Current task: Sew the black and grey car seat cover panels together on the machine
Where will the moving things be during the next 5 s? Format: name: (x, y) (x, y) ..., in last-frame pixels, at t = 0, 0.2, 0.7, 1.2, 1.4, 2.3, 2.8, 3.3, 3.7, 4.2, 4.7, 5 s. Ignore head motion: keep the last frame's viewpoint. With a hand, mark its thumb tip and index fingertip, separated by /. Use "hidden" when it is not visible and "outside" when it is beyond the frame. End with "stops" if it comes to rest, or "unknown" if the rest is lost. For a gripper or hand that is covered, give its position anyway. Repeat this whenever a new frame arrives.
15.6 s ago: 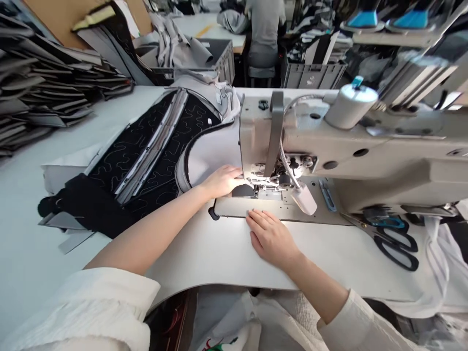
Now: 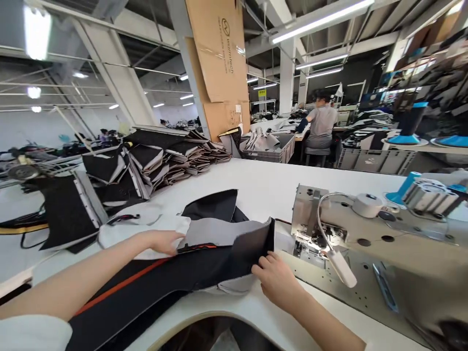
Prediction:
black seat cover panel with orange stripe: (183, 268) (205, 255) (228, 263) (233, 254) (232, 257) (226, 257) (236, 270) (245, 275) (248, 277) (247, 280) (247, 285) (252, 276)
grey panel with white fabric flap: (146, 226) (146, 226) (146, 226) (146, 226) (146, 226) (179, 218) (197, 234) (196, 236) (197, 237) (198, 237) stops
left hand: (177, 249)/(187, 236) (228, 253)/(244, 232) (267, 249)/(286, 246) (256, 233)/(259, 217) (240, 228)/(248, 222) (244, 231)/(242, 218) (274, 264)/(290, 253) (283, 270)/(298, 255) (287, 267)/(301, 255) (298, 272)/(301, 260) (296, 275)/(300, 264) (301, 261)/(301, 254)
right hand: (265, 276)/(256, 273) (264, 290)/(256, 288) (269, 294)/(258, 283) (273, 279)/(266, 266) (275, 277)/(270, 265) (275, 248)/(273, 230) (274, 285)/(270, 283) (288, 294)/(285, 297) (293, 290)/(290, 295) (294, 292)/(284, 286) (292, 291)/(289, 297) (295, 284)/(288, 282)

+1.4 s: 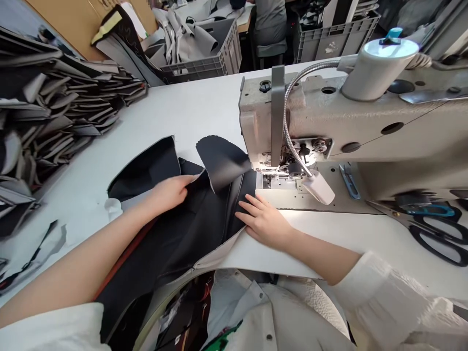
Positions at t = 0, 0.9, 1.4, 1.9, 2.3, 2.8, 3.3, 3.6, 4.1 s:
black seat cover panel with orange stripe: (186, 229) (181, 231) (194, 244) (207, 245) (211, 244) (211, 249) (212, 253) (216, 241) (217, 253)
grey panel with white fabric flap: (84, 226) (114, 203) (154, 208) (153, 210) (156, 211) (157, 211) (158, 211) (159, 208) (162, 219)
left hand: (187, 190)/(198, 177) (182, 200)/(173, 181) (240, 213)/(256, 193) (252, 215)/(265, 192) (255, 211)/(268, 190) (267, 211)/(269, 196) (266, 214)/(268, 200) (269, 198)/(268, 190) (255, 216)/(265, 207)
right hand: (245, 224)/(237, 215) (239, 194)/(232, 175) (245, 234)/(241, 232) (261, 236)/(259, 239) (266, 231)/(263, 235) (267, 233)/(255, 231) (265, 232)/(263, 237) (266, 223)/(259, 225) (259, 256)/(250, 241)

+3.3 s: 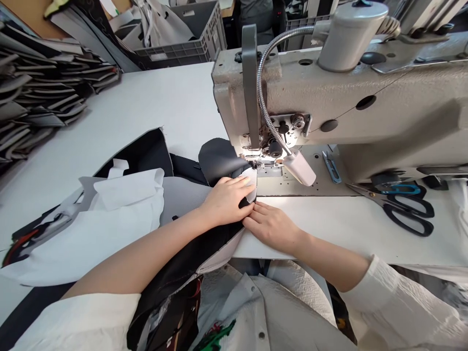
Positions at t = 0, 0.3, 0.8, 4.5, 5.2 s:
black seat cover panel with orange stripe: (196, 244) (200, 231) (201, 243) (177, 280) (187, 251)
grey panel with white fabric flap: (140, 210) (145, 202) (154, 213) (109, 237) (156, 221)
left hand: (252, 202)/(254, 189) (254, 186)/(254, 178) (241, 205)/(251, 196) (234, 231)/(236, 222) (232, 213)/(245, 193)
right hand: (250, 220)/(249, 225) (252, 211)/(245, 213) (245, 243)/(236, 229) (246, 254)/(238, 233) (248, 222)/(241, 215)

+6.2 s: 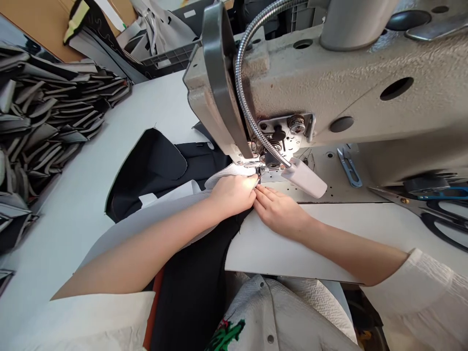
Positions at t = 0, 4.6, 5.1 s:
grey panel with white fabric flap: (165, 219) (166, 190) hidden
left hand: (249, 189)/(252, 187) (229, 164)/(224, 159) unknown

